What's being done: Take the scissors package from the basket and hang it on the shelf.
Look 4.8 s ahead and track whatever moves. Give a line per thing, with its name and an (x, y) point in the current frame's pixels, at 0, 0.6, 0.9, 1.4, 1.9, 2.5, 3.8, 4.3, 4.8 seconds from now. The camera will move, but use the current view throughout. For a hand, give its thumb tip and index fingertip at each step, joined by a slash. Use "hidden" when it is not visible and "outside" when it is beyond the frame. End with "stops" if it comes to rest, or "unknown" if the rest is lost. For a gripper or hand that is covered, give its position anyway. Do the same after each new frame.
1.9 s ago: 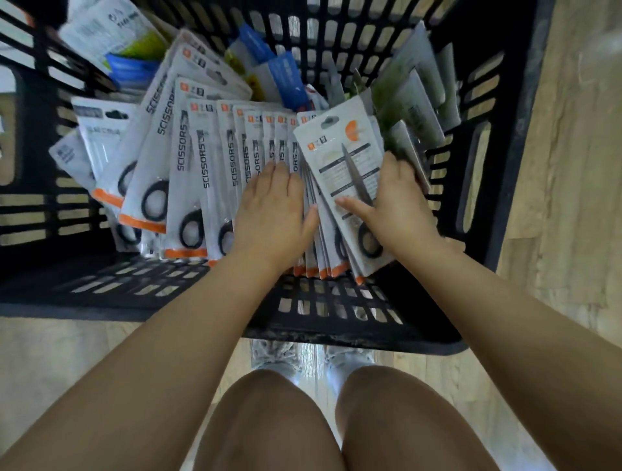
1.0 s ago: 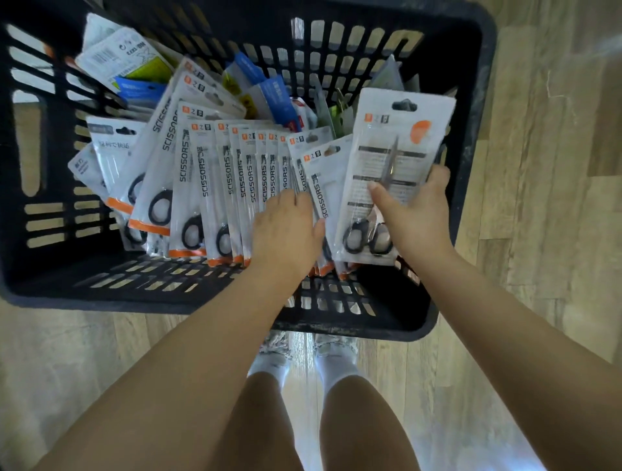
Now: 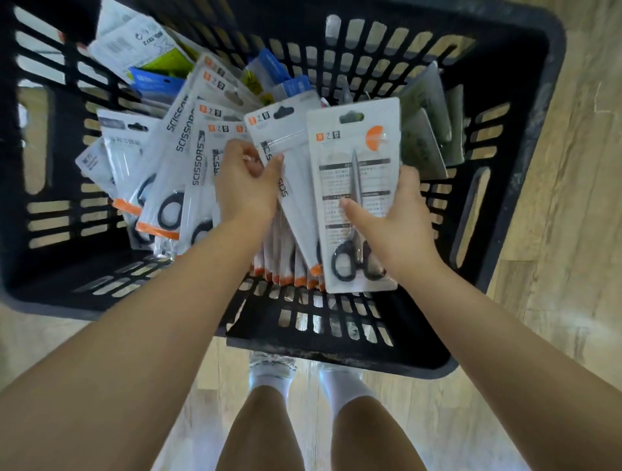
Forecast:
scissors package with printed white card: (357, 196) (331, 206) (321, 206) hidden hidden hidden hidden hidden hidden
scissors package with orange stripe: (294, 183) (283, 183) (269, 197) outside hidden hidden hidden hidden hidden
left hand: (278, 149)/(265, 154) (280, 172)/(289, 174) (253, 167)/(267, 167) unknown
right hand: (346, 200)/(378, 171) (320, 199)/(347, 177) (333, 184)/(331, 174) unknown

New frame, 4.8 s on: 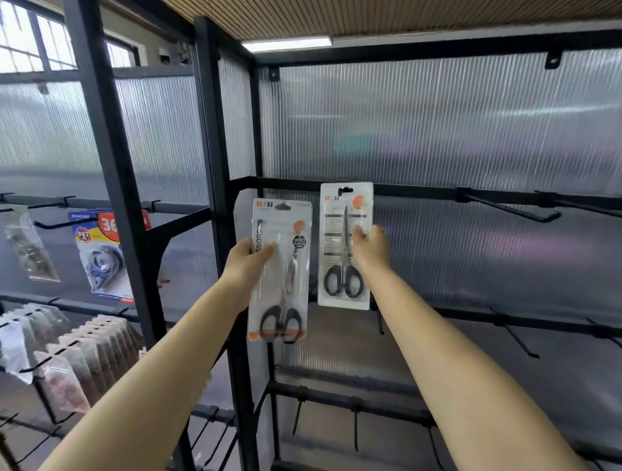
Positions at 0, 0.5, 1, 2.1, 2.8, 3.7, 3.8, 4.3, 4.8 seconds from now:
scissors package with printed white card: (345, 246) (342, 234) (342, 206) hidden hidden hidden hidden hidden hidden
scissors package with orange stripe: (280, 270) (285, 272) (324, 291) (340, 250) (340, 235) (337, 256) (337, 256) hidden hidden
left hand: (272, 241)/(276, 245) (277, 246)/(281, 247) (321, 259)/(321, 260) (322, 266)/(317, 269) (326, 254)/(318, 254) (551, 440)/(524, 365) outside unknown
right hand: (359, 224)/(358, 235) (359, 214)/(367, 210) (346, 217)/(348, 209) (350, 187)/(351, 188) (357, 187)/(357, 189) (586, 448)/(618, 396) outside unknown

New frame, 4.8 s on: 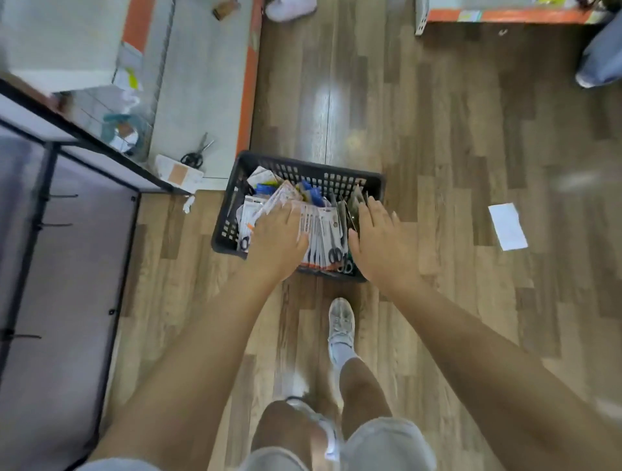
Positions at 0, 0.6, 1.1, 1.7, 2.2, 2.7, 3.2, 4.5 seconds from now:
scissors package with orange stripe: (331, 239) (331, 239) (331, 239) (327, 237) (327, 235) (344, 226) (337, 227) hidden
scissors package with orange stripe: hidden (318, 228) (318, 228) (318, 228) (318, 228) (318, 228) (315, 215) hidden
left hand: (303, 229)/(293, 202) (314, 239)/(308, 225) (309, 229)/(305, 217) (314, 233)/(308, 221) (310, 234)/(305, 223) (330, 232)/(316, 229) (311, 223)/(307, 221) unknown
right hand: (353, 228)/(361, 199) (337, 238)/(343, 224) (320, 232)/(335, 215) (316, 237)/(335, 218) (316, 237)/(339, 215) (331, 227)/(357, 208) (325, 226)/(352, 207) unknown

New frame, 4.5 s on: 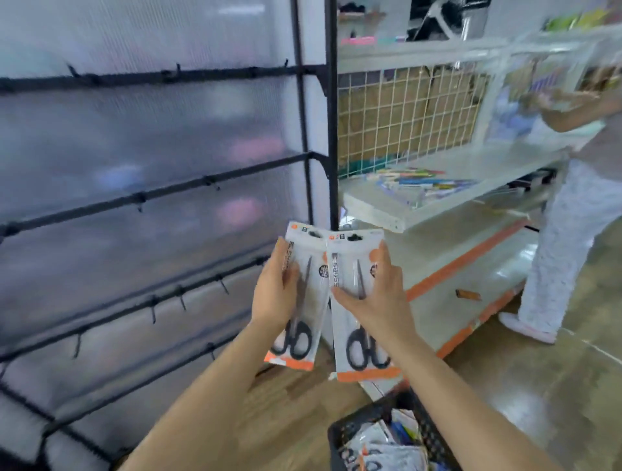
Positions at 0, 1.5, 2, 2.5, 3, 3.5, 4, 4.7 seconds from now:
scissors package with orange stripe: (362, 305) outside outside outside outside outside hidden hidden
scissors package with orange stripe: (302, 296) outside outside outside outside outside outside outside
left hand: (292, 264)/(278, 234) outside outside outside outside outside outside outside
right hand: (330, 287)/(380, 235) outside outside outside outside outside outside outside

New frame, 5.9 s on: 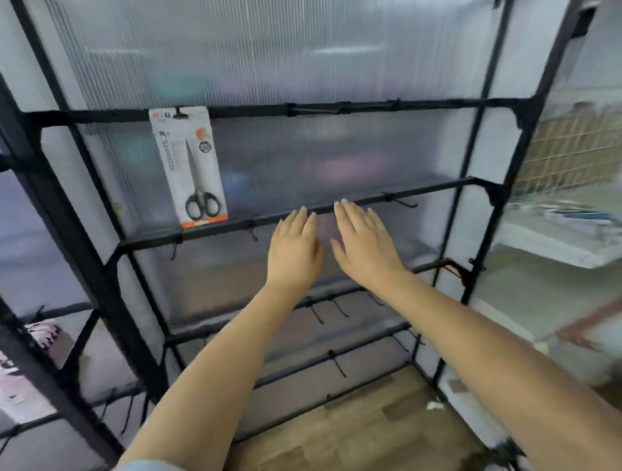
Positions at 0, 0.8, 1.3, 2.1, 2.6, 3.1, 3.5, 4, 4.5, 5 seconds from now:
left hand: (314, 251)/(309, 228) outside outside outside outside outside outside outside outside outside
right hand: (332, 236)/(339, 197) outside outside outside outside outside outside outside outside outside

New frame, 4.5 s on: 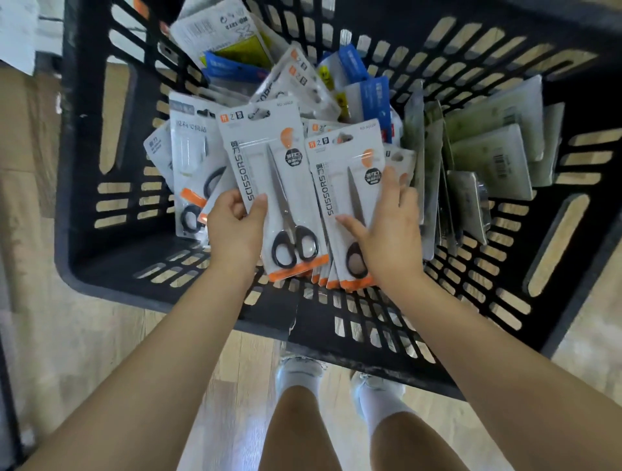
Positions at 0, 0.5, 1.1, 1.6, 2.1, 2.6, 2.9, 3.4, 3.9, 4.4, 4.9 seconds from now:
scissors package with orange stripe: (353, 204) (352, 182) hidden hidden hidden hidden hidden hidden hidden hidden hidden
left hand: (261, 192)/(257, 190) (235, 180)/(239, 166) unknown
right hand: (338, 211)/(389, 161) (341, 184)/(386, 128) unknown

